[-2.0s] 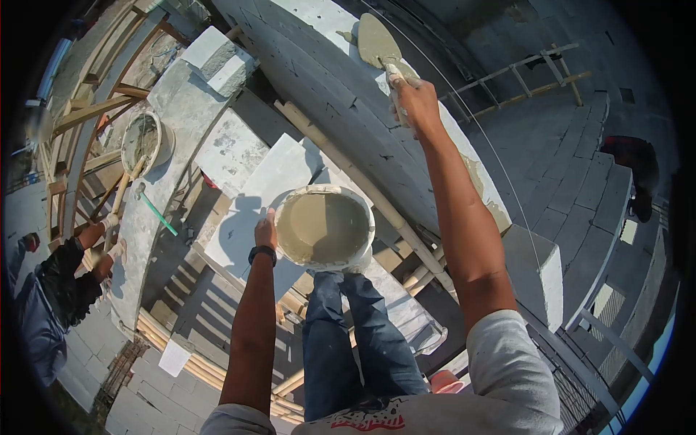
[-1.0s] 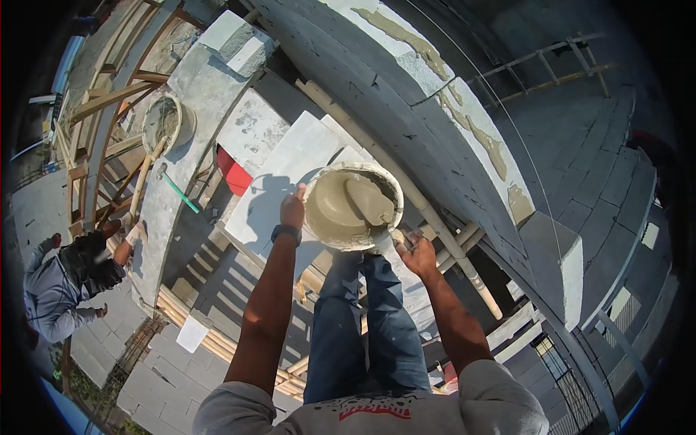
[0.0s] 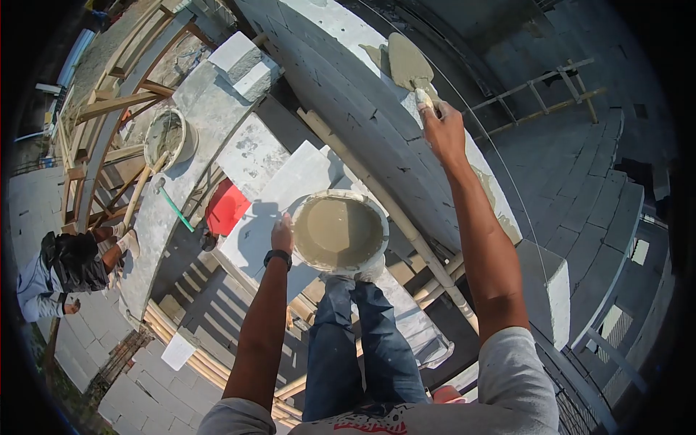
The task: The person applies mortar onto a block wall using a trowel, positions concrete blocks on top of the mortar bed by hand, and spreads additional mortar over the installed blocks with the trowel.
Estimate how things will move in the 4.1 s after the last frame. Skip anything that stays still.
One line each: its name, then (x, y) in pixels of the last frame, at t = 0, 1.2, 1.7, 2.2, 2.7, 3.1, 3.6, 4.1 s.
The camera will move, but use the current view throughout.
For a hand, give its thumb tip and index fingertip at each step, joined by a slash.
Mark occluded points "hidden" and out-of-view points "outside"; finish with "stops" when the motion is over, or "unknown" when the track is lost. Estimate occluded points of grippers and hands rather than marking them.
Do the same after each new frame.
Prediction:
steel trowel with pale handle: (415, 76) (458, 178) (484, 211) (457, 175) (484, 174) (451, 176) (479, 216) (494, 257)
right hand: (422, 107)/(425, 111) (456, 212)/(454, 210) (477, 245)/(470, 242) (450, 202)/(440, 196) (478, 196)/(469, 196) (444, 210)/(447, 206) (467, 249)/(470, 243) (484, 282)/(476, 277)

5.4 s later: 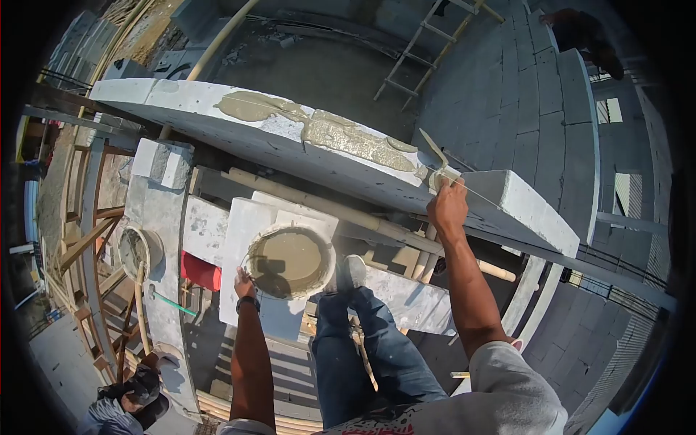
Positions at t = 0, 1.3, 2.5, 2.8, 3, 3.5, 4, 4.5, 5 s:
steel trowel with pale handle: (439, 161) (355, 175) (390, 190) (355, 171) (343, 176) (382, 184) (322, 263) (349, 264) (447, 193)
left hand: (236, 266)/(247, 273) (235, 266)/(247, 272) (237, 266)/(244, 271) (237, 266)/(246, 272) (237, 264)/(245, 270) (240, 265)/(248, 274) (255, 270)/(262, 276) (240, 277)/(253, 281) (239, 279)/(249, 286)
right hand: (439, 196)/(443, 175) (369, 211)/(366, 202) (396, 221)/(390, 217) (362, 205)/(359, 200) (351, 211)/(354, 203) (380, 219)/(385, 210) (349, 289)/(350, 273) (377, 295)/(375, 280) (452, 245)/(459, 219)

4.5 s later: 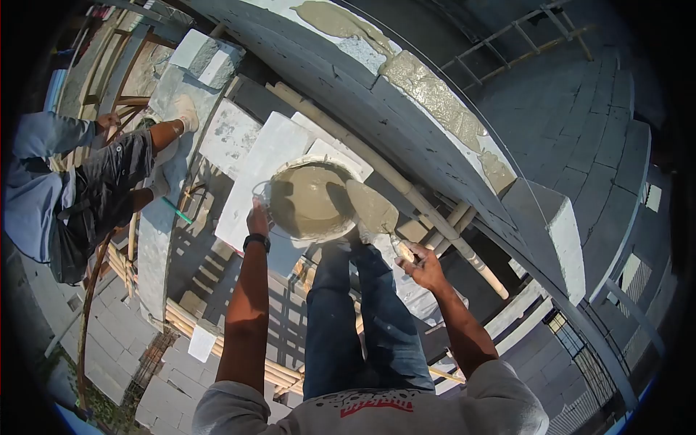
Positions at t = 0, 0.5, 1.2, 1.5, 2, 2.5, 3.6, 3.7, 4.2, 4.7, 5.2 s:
steel trowel with pale handle: (380, 221) (503, 190) (479, 166) (478, 168) (475, 158) (481, 174) (469, 191) (477, 194) (467, 175) (492, 207) (460, 182)
white mortar bucket: (313, 200) (312, 198) (315, 199) (312, 200) (304, 205) (288, 214) (308, 205) (310, 204) (316, 201) stops
left hand: (254, 196)/(266, 203) (253, 197)/(261, 208) (261, 202)/(269, 207) (267, 204)/(273, 212) (279, 212)/(280, 206) (277, 213)/(276, 212) (288, 221)/(270, 213) stops
right hand: (397, 263)/(400, 247) (487, 243)/(506, 221) (475, 233)/(491, 207) (468, 229)/(488, 207) (463, 208)/(482, 193) (460, 204)/(467, 202) (453, 210)/(446, 218) (465, 210)/(457, 219) (449, 202)/(454, 206) (478, 224)/(469, 230) (449, 210)/(444, 213)

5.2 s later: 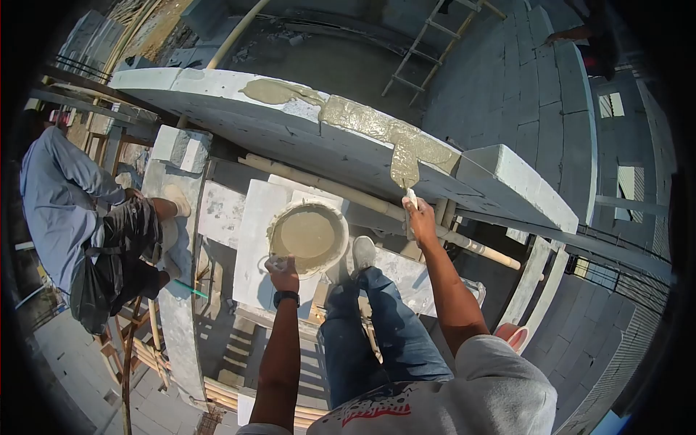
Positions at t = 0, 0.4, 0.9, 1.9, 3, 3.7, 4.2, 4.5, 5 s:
steel trowel with pale handle: (406, 174) (409, 194) (324, 238) (429, 213) (484, 238) (540, 175) (503, 164) (562, 170) (453, 212)
right hand: (405, 198)/(405, 204) (410, 227)/(415, 224) (337, 251)/(344, 246) (422, 256)/(430, 249) (493, 274)/(481, 268) (562, 192)/(570, 194) (543, 185)/(533, 172) (593, 204)/(588, 182) (432, 245)/(442, 232)

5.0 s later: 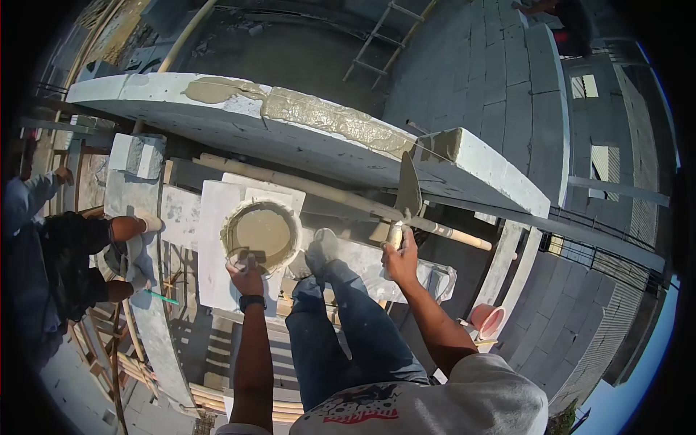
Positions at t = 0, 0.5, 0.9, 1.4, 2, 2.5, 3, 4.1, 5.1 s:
steel trowel with pale handle: (407, 203) (418, 175) (416, 181) (408, 178) (429, 206) (296, 249) (321, 254) (388, 285) (388, 285)
white mortar bucket: (261, 236) (261, 236) (261, 235) (261, 236) (260, 236) (262, 233) (312, 248) (387, 286) hidden
long white concrete block: (233, 203) (233, 203) (233, 203) (233, 203) (233, 203) (233, 203) (233, 203) (233, 203) (230, 260)
left hand: (251, 258)/(239, 258) (248, 260)/(233, 258) (243, 261)/(230, 259) (243, 261)/(229, 260) (241, 260)/(228, 260) (252, 255)/(253, 256) (339, 277)/(340, 278) (298, 287)/(288, 289) (259, 315)/(272, 322)
right hand: (386, 240)/(396, 225) (386, 197)/(396, 189) (387, 204)/(397, 196) (375, 203)/(389, 196) (395, 236)/(409, 223) (309, 280)/(309, 265) (353, 266)/(341, 276) (400, 309)/(401, 304) (258, 210)/(279, 193)

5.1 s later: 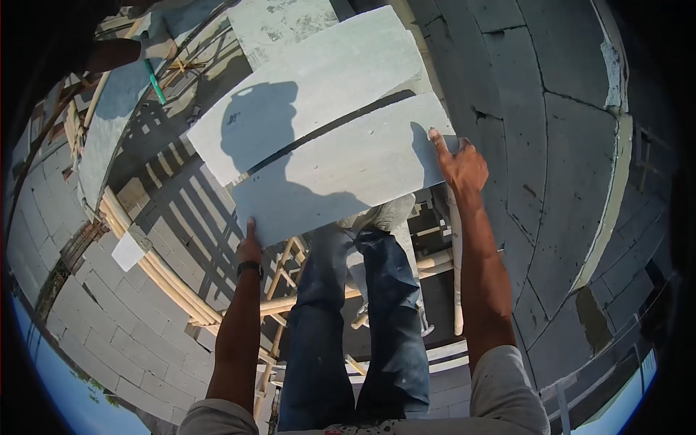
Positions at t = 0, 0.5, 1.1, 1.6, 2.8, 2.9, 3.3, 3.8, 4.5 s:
long white concrete block: (343, 172) (353, 189) (466, 370) hidden hidden hidden (670, 273) (668, 260) (657, 254)
left hand: (248, 219)/(252, 234) (248, 188)/(207, 178) (284, 297)/(296, 239) unknown
right hand: (432, 133)/(462, 144) (387, 199)/(385, 134) (453, 296)/(457, 259) unknown

